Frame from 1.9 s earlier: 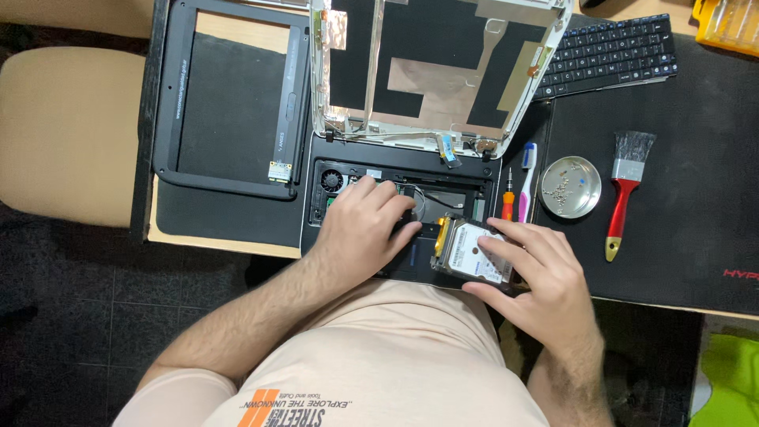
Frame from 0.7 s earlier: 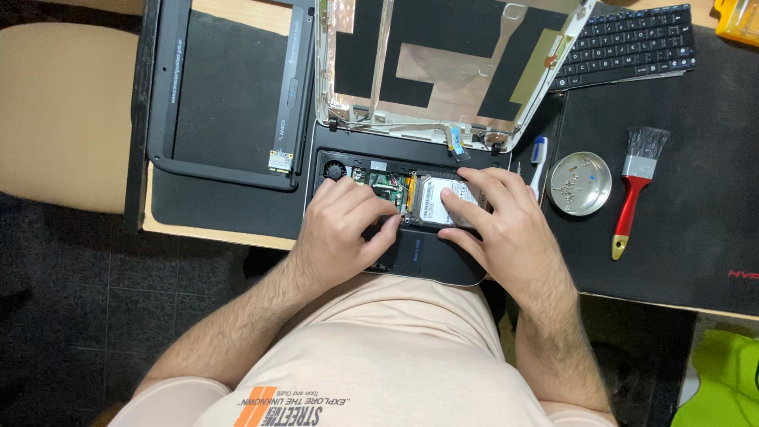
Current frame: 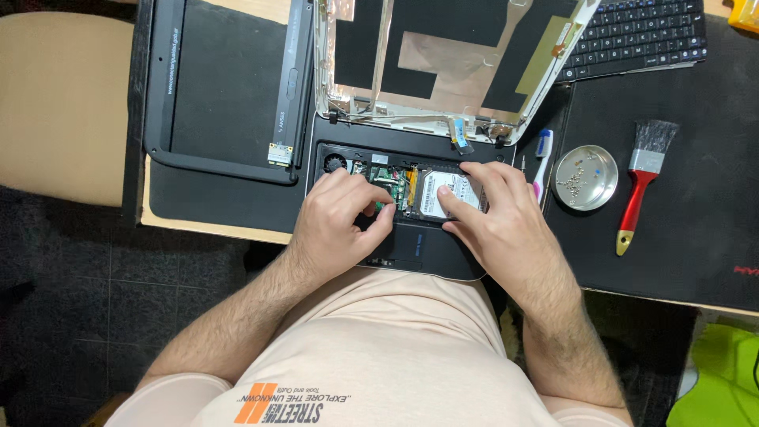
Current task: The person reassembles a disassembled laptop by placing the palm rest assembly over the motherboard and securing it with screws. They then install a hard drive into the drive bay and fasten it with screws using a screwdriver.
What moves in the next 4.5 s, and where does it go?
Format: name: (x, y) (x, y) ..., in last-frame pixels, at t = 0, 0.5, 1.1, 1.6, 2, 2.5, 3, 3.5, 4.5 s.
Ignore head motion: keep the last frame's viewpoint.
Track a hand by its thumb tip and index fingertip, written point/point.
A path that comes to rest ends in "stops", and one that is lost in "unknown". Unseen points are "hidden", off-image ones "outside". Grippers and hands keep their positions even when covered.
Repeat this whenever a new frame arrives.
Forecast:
orange-red screwdriver: (522, 178) (522, 178) (522, 178) (522, 178) (522, 178) (522, 178) (522, 178) (522, 178) (538, 203)
left hand: (390, 202)/(388, 205) (392, 203)/(394, 204) (394, 203)/(396, 204) (395, 206)/(395, 206) (397, 207)/(396, 206) (399, 209)/(396, 205) (399, 211)/(397, 208) (395, 203)/(393, 199) (407, 228)/(401, 198)
right hand: (450, 220)/(441, 193) (447, 219)/(438, 191) (443, 218)/(436, 195) (446, 239)/(452, 205) (450, 227)/(454, 206) (429, 204)/(426, 180) (426, 207)/(427, 185) (426, 207)/(425, 182) (544, 217)/(556, 216)

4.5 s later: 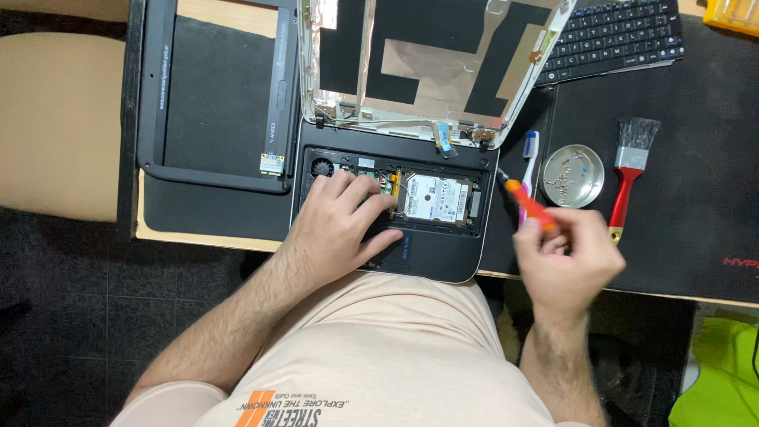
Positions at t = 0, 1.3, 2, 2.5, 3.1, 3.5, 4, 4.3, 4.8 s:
orange-red screwdriver: (525, 202) (439, 156) (439, 158) (440, 160) (438, 171) (428, 179) stops
left hand: (399, 231)/(393, 202) (407, 228)/(394, 187) stops
right hand: (534, 215)/(546, 214) (416, 160)/(443, 141) (417, 160)/(443, 145) (418, 161)/(445, 148) (414, 172)/(441, 162) (427, 179)/(417, 172) (419, 178)/(416, 176) stops

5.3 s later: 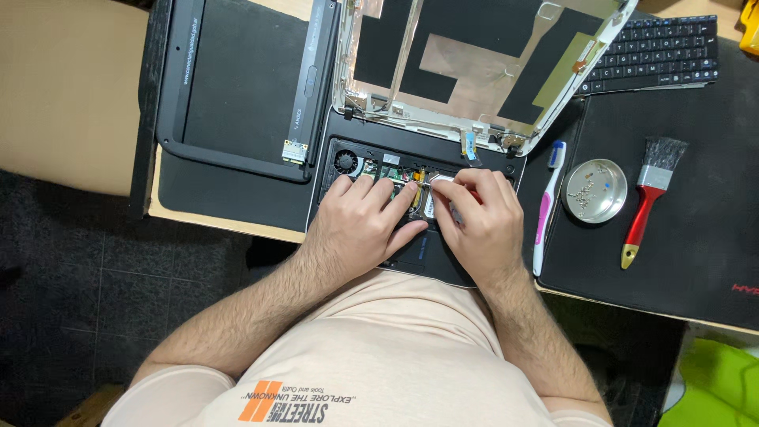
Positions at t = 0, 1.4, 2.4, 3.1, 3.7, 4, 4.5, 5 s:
right hand: (441, 188)/(437, 187) (438, 188)/(437, 187) (442, 181)/(437, 177) (433, 178)/(431, 175) (424, 174)/(427, 176) (423, 172)/(426, 176) (427, 171)/(426, 174) (428, 176)/(421, 179)

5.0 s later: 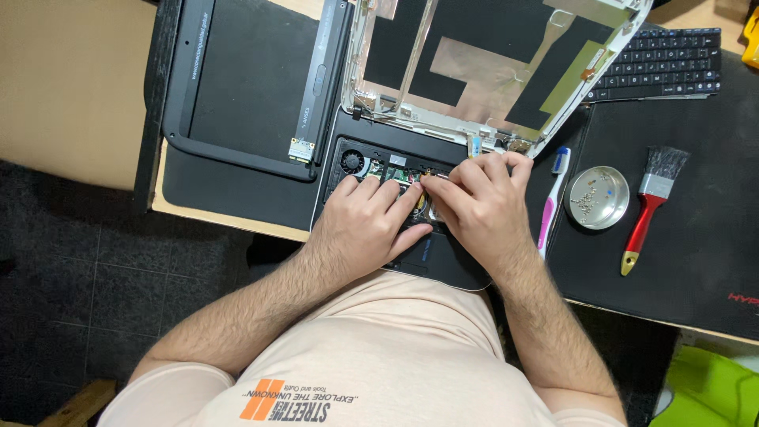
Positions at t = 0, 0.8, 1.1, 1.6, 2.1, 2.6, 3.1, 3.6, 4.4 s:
orange-red screwdriver: hidden hidden hidden hidden hidden hidden hidden (480, 192) (462, 183)
right hand: (435, 178)/(428, 181) (435, 177)/(429, 179) (433, 176)/(433, 179) (431, 172)/(431, 178) (428, 174)/(432, 177) (431, 172)/(431, 177) (437, 177)/(435, 182) (484, 194)/(489, 188) (454, 183)/(449, 175)

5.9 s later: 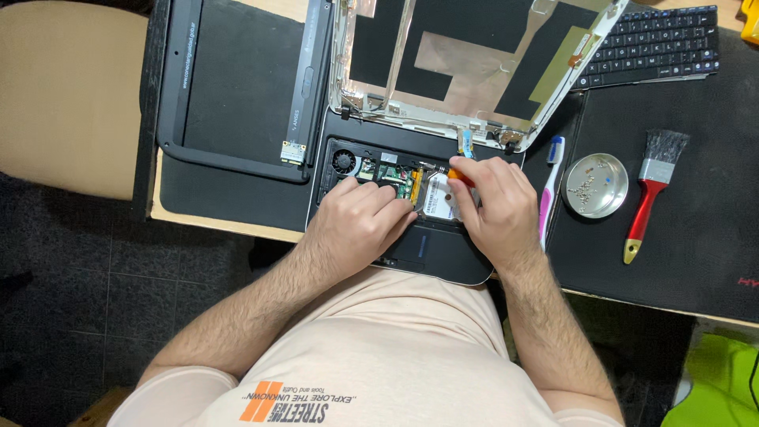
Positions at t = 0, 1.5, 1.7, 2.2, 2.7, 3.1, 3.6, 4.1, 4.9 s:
orange-red screwdriver: (457, 174) (591, 236) (571, 278) (546, 296) (539, 255) (601, 244) (629, 212) (608, 208) (611, 208)
round metal tin of screws: (595, 186) (598, 189) (565, 221) (543, 247) (548, 208) stops
pink and white toothbrush: (547, 200) (547, 200) (547, 200) (547, 200) (587, 201) (576, 201) stops
left hand: (409, 209)/(407, 207) (418, 217)/(393, 228) stops
right hand: (451, 177)/(450, 159) (581, 223)/(581, 222) (551, 257)/(550, 257) (534, 280)/(531, 281) (534, 239)/(532, 236) (604, 243)/(611, 235) (631, 204)/(617, 200) (598, 192)/(610, 194) (601, 192)/(615, 195)

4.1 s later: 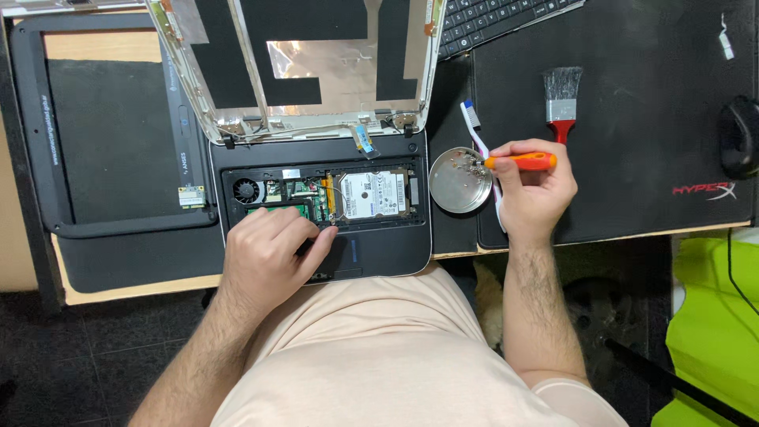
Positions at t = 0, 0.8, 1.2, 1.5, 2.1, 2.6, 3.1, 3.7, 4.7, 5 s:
orange-red screwdriver: (514, 164) (515, 164) (520, 166) (462, 178) (363, 208) (367, 207) (371, 205) (361, 209) stops
left hand: (328, 226)/(311, 242) (329, 226)/(311, 241) (328, 228)/(310, 243) (324, 227)/(314, 234) (317, 222)/(307, 216) (314, 218)/(312, 218) (315, 220)/(317, 218) (317, 222)/(319, 220) stops
right hand: (497, 152)/(513, 149) (500, 152)/(518, 149) (510, 156)/(525, 150) (455, 174)/(469, 160) (361, 205)/(369, 196) (367, 204)/(375, 195) (370, 201)/(380, 191) (359, 213)/(370, 192) (346, 217)/(364, 191) (349, 214)/(367, 189)

